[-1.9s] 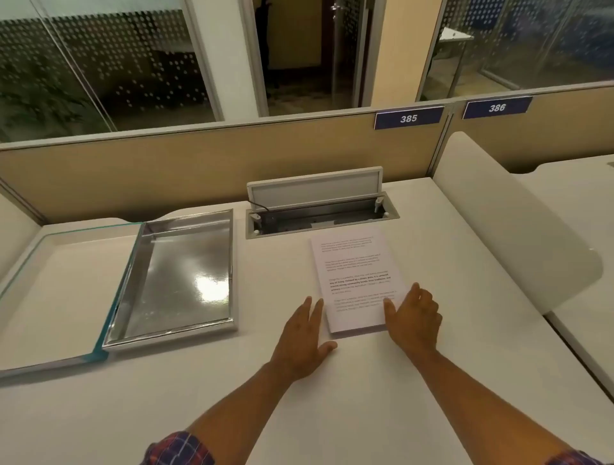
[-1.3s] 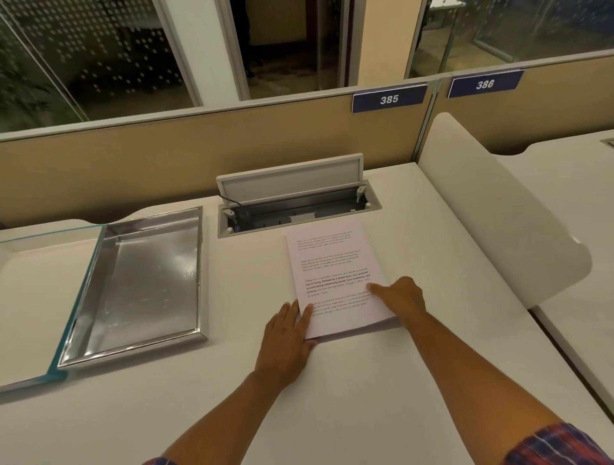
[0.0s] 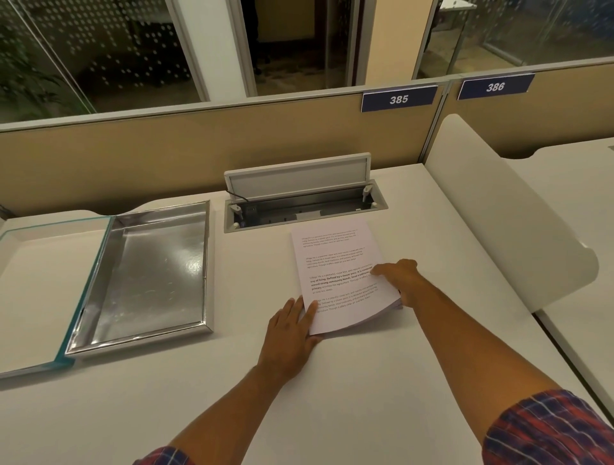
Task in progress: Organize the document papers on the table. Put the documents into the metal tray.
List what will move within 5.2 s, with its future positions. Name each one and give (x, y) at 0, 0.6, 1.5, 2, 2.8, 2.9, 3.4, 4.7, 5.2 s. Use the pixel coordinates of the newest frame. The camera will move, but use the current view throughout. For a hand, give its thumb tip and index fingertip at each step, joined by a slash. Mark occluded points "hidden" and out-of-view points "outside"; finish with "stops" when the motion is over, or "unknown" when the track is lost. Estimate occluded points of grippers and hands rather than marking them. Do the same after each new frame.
stack of printed papers: (342, 274) (340, 264) (277, 308) (266, 317) (277, 313) (280, 311) (231, 292) (153, 271) (151, 272)
left hand: (319, 333)/(311, 299) (287, 264)/(300, 270) (221, 324)/(224, 303) (212, 306)/(206, 280) (219, 323)/(223, 303) (226, 333)/(228, 316) (174, 308)/(185, 296) (119, 279)/(125, 275) (115, 279)/(118, 278)
right hand: (371, 274)/(386, 273) (369, 272)/(369, 261) (319, 328)/(318, 304) (312, 289)/(319, 261) (325, 312)/(320, 297) (324, 322)/(318, 307) (269, 284)/(270, 282) (170, 263)/(180, 255) (157, 333)/(172, 318)

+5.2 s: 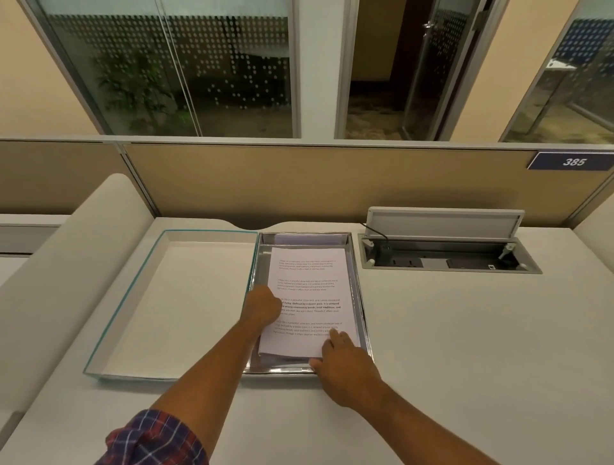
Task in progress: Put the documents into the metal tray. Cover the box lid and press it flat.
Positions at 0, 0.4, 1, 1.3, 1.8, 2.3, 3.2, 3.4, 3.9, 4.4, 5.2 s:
teal and white box lid: (180, 301) (180, 301) (186, 304) (180, 303) (184, 267) (289, 270) (303, 286) (303, 288) (303, 294) (304, 297) (302, 299)
left hand: (273, 300)/(270, 298) (292, 334)/(272, 294) (178, 368)/(129, 394) (173, 367)/(143, 364) (202, 339)/(153, 314) (280, 348)/(279, 304) (285, 389)/(308, 339) (286, 398)/(308, 344) (287, 404)/(306, 357) (298, 410)/(309, 361) (312, 262)/(298, 238)
right hand: (320, 369)/(325, 353) (310, 359)/(328, 336) (312, 366)/(324, 342) (311, 364)/(325, 342) (311, 363)/(326, 341) (351, 330)/(362, 305) (365, 330)/(365, 323) (362, 336)/(367, 327) (362, 344)/(364, 337) (360, 343)/(368, 335) (307, 315)/(326, 281)

